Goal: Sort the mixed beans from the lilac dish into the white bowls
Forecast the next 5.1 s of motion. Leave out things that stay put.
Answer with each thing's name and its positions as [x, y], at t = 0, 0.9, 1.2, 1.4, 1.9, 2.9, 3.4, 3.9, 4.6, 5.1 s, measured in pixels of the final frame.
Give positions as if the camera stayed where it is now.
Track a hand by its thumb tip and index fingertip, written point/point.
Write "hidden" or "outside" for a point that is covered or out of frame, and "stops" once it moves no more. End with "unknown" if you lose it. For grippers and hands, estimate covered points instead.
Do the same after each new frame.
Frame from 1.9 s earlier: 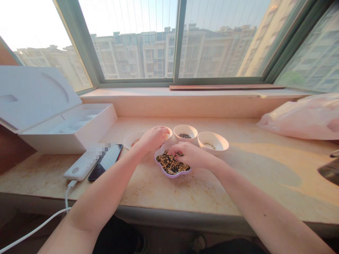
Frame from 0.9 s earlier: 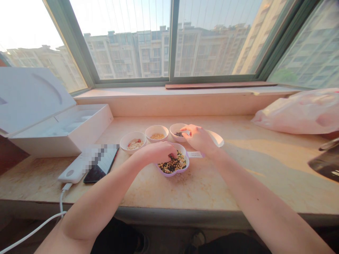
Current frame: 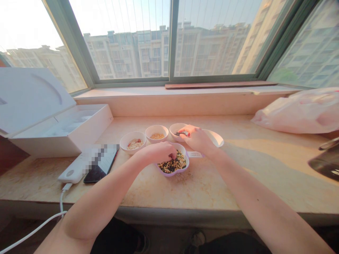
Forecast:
yellow bean: [173, 157] [160, 131] hidden hidden hidden hidden hidden hidden hidden hidden
black bean: hidden hidden hidden hidden [167, 153] [181, 131] hidden hidden hidden hidden
green bean: hidden hidden hidden hidden hidden hidden hidden [173, 155] [177, 143] [174, 137]
left hand: [168, 159]/[170, 165] [158, 135]/[161, 135] [156, 134]/[158, 135] [159, 135]/[159, 135] [160, 136]/[162, 136] [166, 147]/[170, 151] [166, 155]/[169, 162] [168, 155]/[171, 161] [169, 147]/[176, 150] [170, 139]/[175, 139]
right hand: [182, 135]/[178, 135] [179, 141]/[174, 142] [172, 158]/[170, 156] [170, 164]/[171, 162] [173, 157]/[167, 161] [184, 133]/[178, 134] [184, 134]/[178, 134] [181, 136]/[177, 135] [180, 136]/[176, 136] [175, 138]/[174, 141]

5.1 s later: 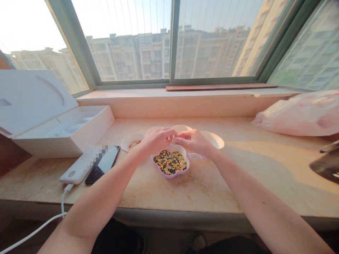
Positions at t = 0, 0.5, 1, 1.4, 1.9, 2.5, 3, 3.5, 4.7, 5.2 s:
green bean: [174, 138] [175, 137] [204, 137] hidden hidden hidden hidden hidden hidden hidden
yellow bean: hidden hidden [170, 154] [171, 153] [158, 133] hidden hidden hidden hidden hidden
left hand: [171, 140]/[176, 140] [173, 137]/[178, 136] [167, 155]/[169, 162] [170, 154]/[168, 160] [157, 137]/[156, 141] [158, 135]/[158, 139] [160, 137]/[160, 139] [163, 138]/[163, 140] [176, 161]/[175, 166] [177, 162]/[174, 166]
right hand: [176, 140]/[175, 143] [175, 136]/[176, 142] [207, 143]/[207, 146] [206, 139]/[203, 141] [175, 156]/[170, 156] [173, 162]/[171, 163] [173, 157]/[165, 157] [168, 145]/[167, 148] [181, 136]/[178, 135] [181, 136]/[177, 135]

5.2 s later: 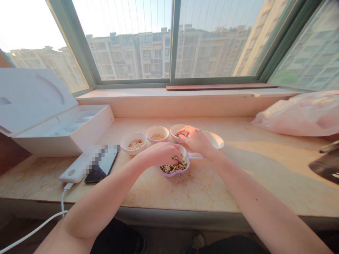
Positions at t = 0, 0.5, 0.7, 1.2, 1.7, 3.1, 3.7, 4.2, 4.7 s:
yellow bean: hidden [177, 164] [177, 163] [162, 132] hidden hidden hidden hidden hidden
left hand: [176, 161]/[174, 165] [175, 163]/[172, 169] [175, 163]/[173, 169] [160, 135]/[161, 139] [160, 138]/[161, 141] [165, 145]/[163, 151] [163, 145]/[166, 148] [171, 162]/[175, 163] [172, 157]/[174, 160]
right hand: [181, 136]/[177, 135] [180, 136]/[177, 135] [180, 136]/[177, 135] [176, 151]/[173, 149] [179, 165]/[179, 163] [176, 145]/[173, 140] [199, 126]/[200, 122] [211, 132]/[202, 128] [207, 130]/[198, 127]

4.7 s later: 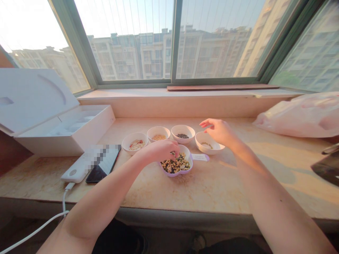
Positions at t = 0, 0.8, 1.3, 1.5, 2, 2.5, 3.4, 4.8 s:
green bean: [174, 155] [176, 141] [178, 141] [190, 129] [203, 140] hidden hidden hidden
black bean: hidden hidden hidden hidden hidden [175, 156] [179, 135] hidden
left hand: [173, 158]/[175, 160] [179, 145]/[178, 147] [179, 143]/[177, 142] [171, 147]/[173, 151] [170, 158]/[168, 164] [173, 156]/[172, 160] [176, 138]/[178, 137] [172, 160]/[174, 166]
right hand: [208, 131]/[200, 127] [181, 141]/[179, 139] [177, 143]/[176, 139] [191, 133]/[189, 132] [208, 145]/[202, 143] [206, 146]/[203, 144] [179, 137]/[181, 141] [183, 138]/[180, 138]

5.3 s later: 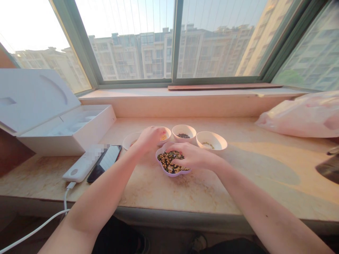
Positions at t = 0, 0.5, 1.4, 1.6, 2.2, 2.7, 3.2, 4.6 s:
left hand: [161, 137]/[163, 140] [163, 138]/[162, 141] [164, 139]/[163, 142] [160, 137]/[164, 136] [173, 138]/[177, 138] [170, 136]/[171, 140] [158, 136]/[158, 141] [142, 140]/[142, 144]
right hand: [174, 162]/[165, 157] [168, 162]/[165, 160] [176, 155]/[168, 157] [176, 155]/[167, 156] [175, 136]/[177, 130] [175, 142]/[172, 142] [178, 156]/[174, 163] [174, 166]/[167, 159]

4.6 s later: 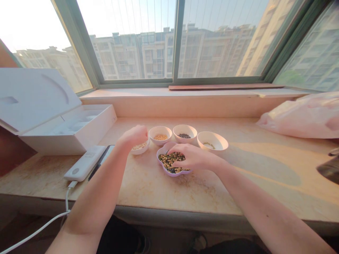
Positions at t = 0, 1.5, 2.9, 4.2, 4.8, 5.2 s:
left hand: [143, 140]/[143, 144] [159, 134]/[158, 140] [170, 154]/[180, 159] [167, 130]/[167, 121] [183, 139]/[182, 131] [172, 150]/[178, 154]
right hand: [175, 166]/[168, 159] [177, 155]/[168, 153] [210, 143]/[203, 142] [196, 135]/[194, 136] [176, 143]/[175, 144] [197, 133]/[193, 135]

